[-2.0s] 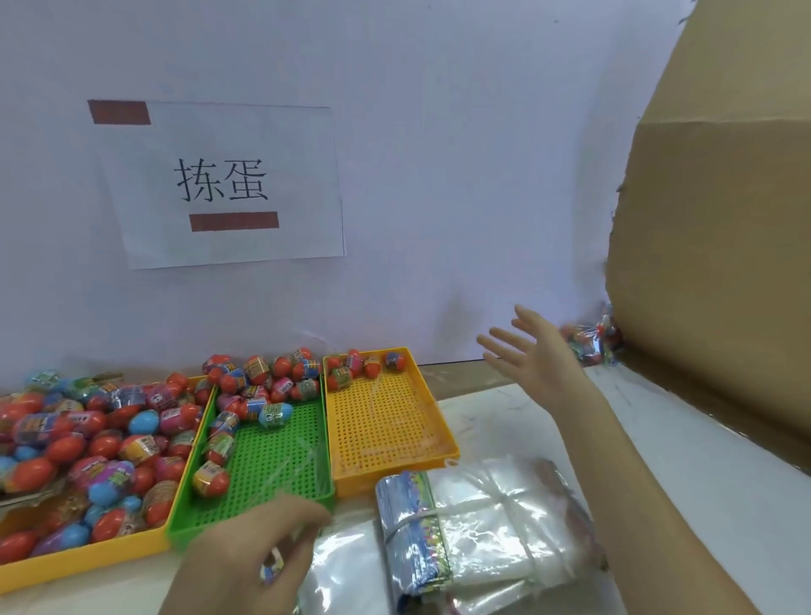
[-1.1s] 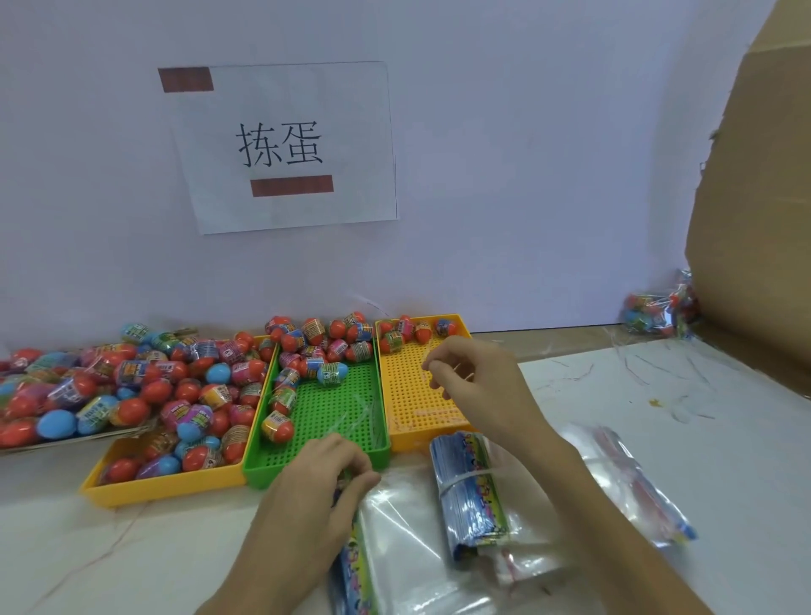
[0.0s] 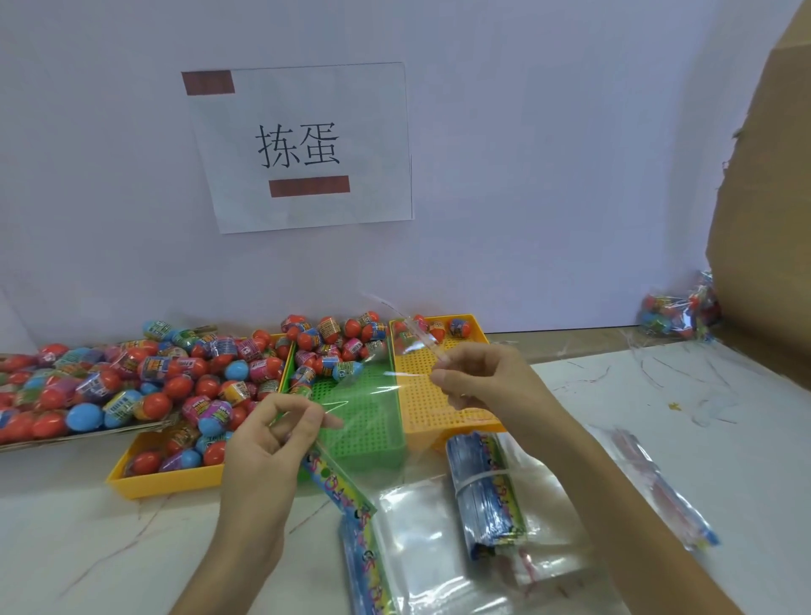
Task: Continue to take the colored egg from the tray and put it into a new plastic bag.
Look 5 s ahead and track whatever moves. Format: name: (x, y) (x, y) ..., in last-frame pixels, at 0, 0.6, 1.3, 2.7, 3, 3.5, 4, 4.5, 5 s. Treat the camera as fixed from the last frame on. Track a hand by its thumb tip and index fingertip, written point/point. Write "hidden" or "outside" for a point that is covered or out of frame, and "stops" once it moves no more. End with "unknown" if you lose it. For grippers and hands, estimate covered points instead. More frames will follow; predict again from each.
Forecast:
clear plastic bag with colorful header: (370, 418) (369, 422) (369, 501) (378, 490) (371, 494) (354, 500) (338, 470) (328, 485) (339, 482)
blue toy egg: (347, 372) (347, 372) (347, 372) (347, 372) (347, 372) (347, 372) (342, 375) (380, 380) (378, 414)
left hand: (319, 411)/(320, 410) (315, 417)/(317, 407) (391, 456)/(405, 419) (381, 459)/(392, 437) (391, 476)/(391, 481) (398, 474)/(390, 474) (410, 468)/(378, 451) (406, 470)/(361, 451) (407, 480)/(376, 457)
right hand: (431, 377)/(436, 377) (424, 395)/(431, 394) (394, 434)/(389, 452) (411, 420)/(385, 424) (413, 412)/(393, 404) (402, 410)/(383, 414) (341, 382)/(333, 362) (384, 391)/(379, 368) (378, 426)/(380, 404)

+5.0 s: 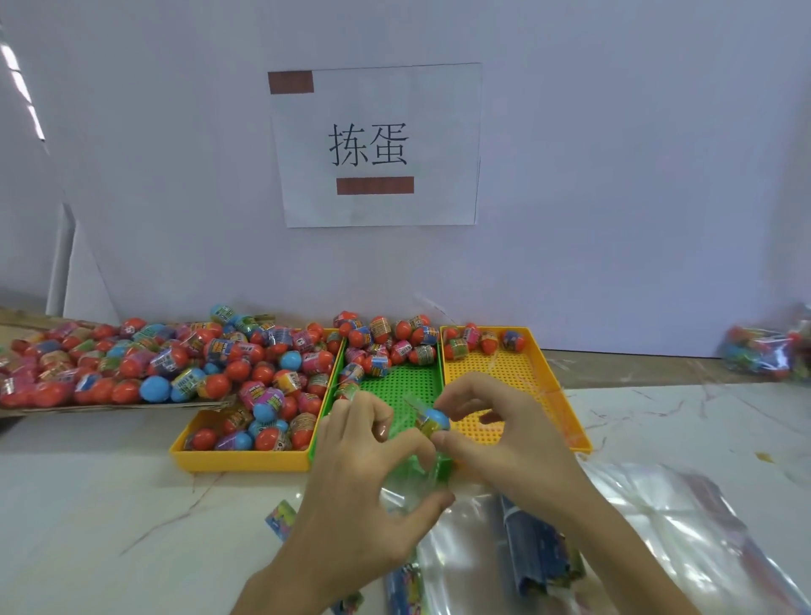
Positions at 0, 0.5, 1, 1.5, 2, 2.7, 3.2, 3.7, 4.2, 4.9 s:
clear plastic bag with colorful header: (395, 492) (384, 493) (396, 468) (417, 428) (422, 457) (416, 446) (417, 458) (434, 407) (420, 416) (405, 416)
blue toy egg: (432, 424) (399, 475) (387, 482) (414, 435) (421, 460) (418, 458) (416, 474) (440, 426) (430, 444) (411, 444)
left hand: (457, 497)/(426, 468) (437, 474)/(425, 416) (374, 411)/(383, 362) (395, 423)/(405, 419) (415, 445)/(419, 435) (403, 432)/(398, 429) (399, 417)/(392, 419) (419, 427)/(422, 413) (410, 432)/(421, 428) (413, 433)/(419, 417)
right hand: (429, 435)/(434, 413) (406, 456)/(404, 448) (433, 440)/(422, 443) (483, 409)/(475, 415) (477, 406)/(468, 410) (396, 450)/(409, 403) (405, 450)/(410, 430) (445, 400)/(451, 406) (427, 415)/(447, 408) (419, 428)/(429, 409)

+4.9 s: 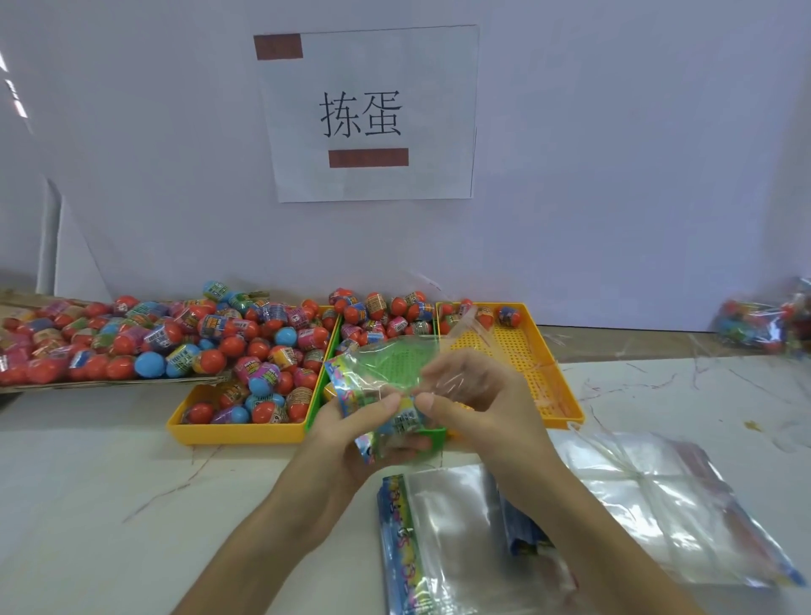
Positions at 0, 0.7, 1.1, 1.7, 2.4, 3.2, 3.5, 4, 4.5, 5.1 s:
clear plastic bag with colorful header: (399, 387) (365, 359) (348, 358) (343, 354) (396, 373) (399, 387) (390, 382) (386, 383) (376, 379) (370, 377)
blue toy egg: (405, 413) (363, 395) (345, 392) (347, 384) (393, 396) (388, 409) (381, 402) (374, 408) (364, 407) (361, 406)
red toy egg with green-brown wrapper: (451, 326) (451, 326) (451, 326) (468, 321) (479, 350) (430, 407) (422, 398) (419, 396) (400, 382) (395, 381)
red toy egg with pink wrapper: (468, 312) (468, 312) (468, 312) (468, 312) (468, 312) (468, 312) (468, 312) (468, 312) (468, 312) (492, 320)
left hand: (407, 402)/(413, 388) (356, 379)/(368, 373) (334, 375)/(348, 366) (350, 380)/(351, 360) (404, 411)/(397, 376) (413, 408)/(407, 376) (395, 396)/(398, 369) (394, 402)/(397, 378) (370, 388)/(379, 369) (368, 389)/(378, 373)
right hand: (414, 399)/(423, 380) (453, 372)/(454, 350) (487, 328)/(479, 312) (445, 325)/(448, 327) (465, 364)/(481, 340) (451, 377)/(439, 389) (501, 342)/(480, 358) (481, 358)/(471, 358) (467, 330)/(484, 297) (454, 331)/(464, 329)

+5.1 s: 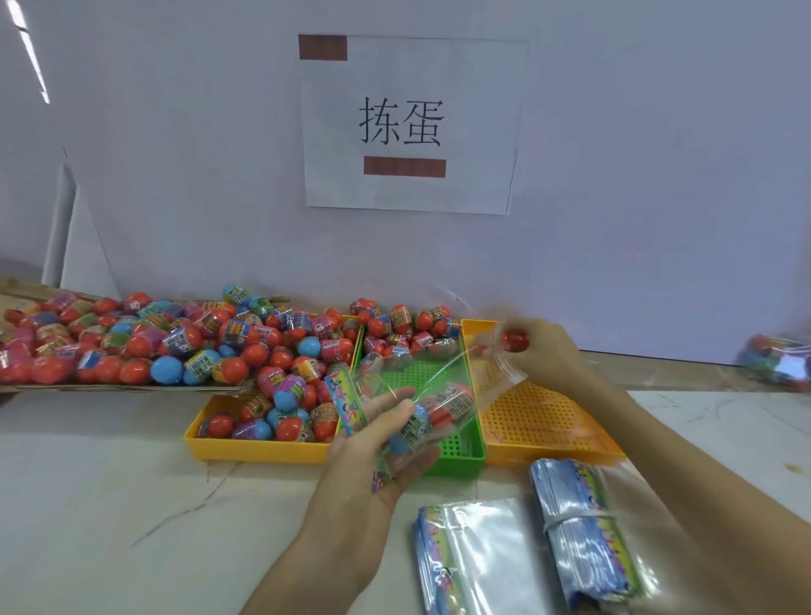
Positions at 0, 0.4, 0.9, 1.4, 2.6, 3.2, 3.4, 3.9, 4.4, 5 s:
clear plastic bag with colorful header: (418, 399) (403, 395) (423, 404) (430, 412) (396, 397) (397, 395) (396, 394) (423, 415) (430, 414) (428, 402)
blue toy egg: (408, 430) (395, 421) (413, 429) (424, 435) (383, 428) (386, 428) (379, 425) (413, 439) (426, 440) (434, 442)
red toy egg with green-brown wrapper: (450, 406) (433, 395) (450, 408) (463, 420) (413, 406) (417, 405) (414, 396) (451, 422) (464, 424) (459, 407)
red toy egg with brown wrapper: (516, 340) (547, 349) (540, 351) (519, 385) (393, 384) (391, 380) (388, 377) (430, 389) (418, 391) (408, 396)
red toy egg with pink wrapper: (541, 344) (588, 358) (545, 512) (399, 581) (399, 581) outside (427, 470) (500, 376) (462, 386) (449, 366)
left hand: (419, 413)/(424, 394) (403, 404)/(405, 381) (422, 411)/(424, 390) (434, 420)/(430, 393) (395, 402)/(394, 381) (396, 403)/(393, 383) (393, 397)/(396, 383) (430, 420)/(416, 383) (440, 426)/(408, 388) (436, 417)/(437, 389)
right hand: (485, 350)/(496, 348) (588, 341)/(547, 334) (556, 349)/(559, 336) (509, 380)/(525, 375) (461, 457)/(449, 466) outside (443, 471)/(420, 439) (506, 374)/(520, 373) (500, 372)/(473, 385) (464, 393)/(467, 385)

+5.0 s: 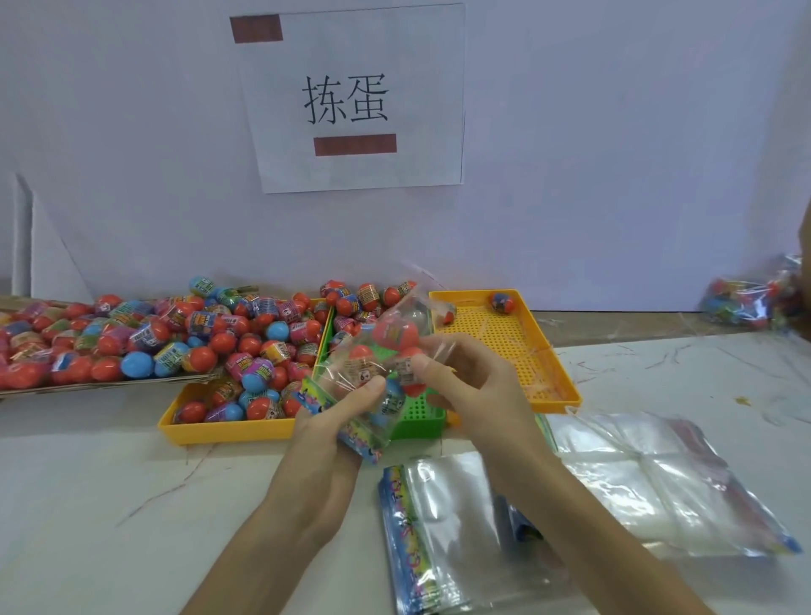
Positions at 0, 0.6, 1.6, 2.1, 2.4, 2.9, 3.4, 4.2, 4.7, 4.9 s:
clear plastic bag with colorful header: (378, 370) (407, 416) (376, 410) (378, 406) (351, 387) (373, 395) (341, 369) (375, 420) (408, 402) (404, 412)
blue toy egg: (385, 406) (441, 418) (402, 431) (405, 427) (380, 385) (395, 374) (357, 354) (398, 397) (430, 430) (421, 445)
red toy egg with green-brown wrapper: (409, 373) hidden (390, 392) (385, 392) (349, 357) (350, 371) (316, 348) (386, 372) (435, 390) (430, 409)
red toy egg with brown wrapper: (360, 366) (404, 426) (367, 433) (366, 432) (364, 414) (405, 407) (372, 383) (382, 413) (390, 435) (382, 446)
red toy egg with pink wrapper: (394, 335) (387, 383) (347, 400) (345, 400) (325, 390) (354, 411) (324, 394) (366, 450) (396, 387) (392, 399)
left hand: (383, 382)/(390, 358) (401, 382)/(408, 358) (327, 350)/(347, 319) (319, 359)/(346, 364) (307, 358)/(326, 344) (320, 347)/(333, 341) (279, 343)/(301, 334) (379, 385)/(382, 363) (389, 380)/(403, 366) (370, 374)/(395, 372)
right hand: (407, 358)/(414, 351) (407, 371)/(413, 366) (410, 359)/(419, 359) (406, 378)/(414, 383) (403, 386)/(410, 391) (439, 346)/(428, 362) (415, 398)/(422, 402) (372, 419)/(369, 362) (423, 349)/(420, 354) (410, 366)/(399, 374)

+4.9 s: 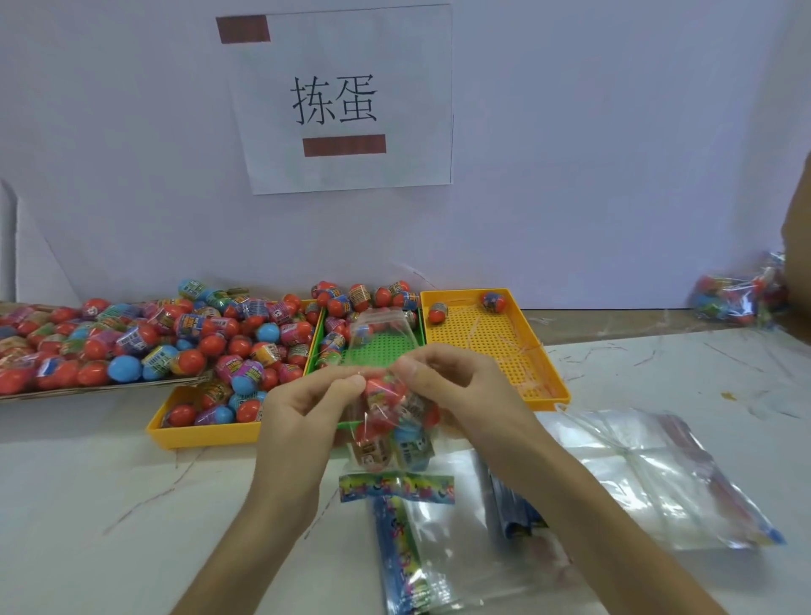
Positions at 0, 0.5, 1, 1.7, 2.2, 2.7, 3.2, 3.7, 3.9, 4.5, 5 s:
clear plastic bag with colorful header: (393, 412) (383, 413) (383, 418) (385, 497) (376, 516) (376, 470) (373, 489) (369, 497) (365, 504) (365, 485) (355, 432)
blue toy egg: (411, 445) (399, 445) (405, 448) (399, 532) (392, 542) (379, 497) (369, 512) (359, 517) (349, 528) (360, 512) (367, 457)
red toy egg with green-brown wrapper: (419, 408) (411, 412) (409, 405) (410, 481) (412, 497) (407, 467) (400, 487) (391, 492) (385, 498) (391, 492) (375, 418)
red toy egg with brown wrapper: (371, 446) (359, 447) (364, 454) (362, 521) (354, 529) (354, 477) (351, 492) hidden hidden hidden (333, 456)
red toy egg with pink wrapper: (381, 399) (372, 407) (368, 411) (369, 478) (369, 484) (370, 444) (368, 458) (366, 461) (366, 462) (364, 466) (338, 424)
thin clear adhesive backing strip: (384, 316) (392, 328) (378, 327) (375, 378) (388, 375) (399, 373) (389, 389) (393, 394) (391, 400) (409, 389) (459, 328)
left hand: (360, 374)/(385, 372) (367, 374)/(383, 374) (338, 360)/(362, 356) (353, 366)/(371, 360) (336, 382)/(346, 369) (372, 389)/(385, 393) (381, 391)/(394, 389) (388, 398)/(404, 397) (389, 404)/(406, 407) (374, 389)/(379, 406) (301, 360)/(319, 361)
right hand: (398, 366)/(388, 374) (389, 379)/(394, 388) (413, 353)/(405, 365) (388, 378)/(388, 362) (399, 423)/(378, 392) (417, 373)/(407, 364) (394, 384)/(394, 382) (393, 391)/(393, 392) (397, 396)/(395, 402) (434, 369)/(438, 379) (497, 310)/(500, 317)

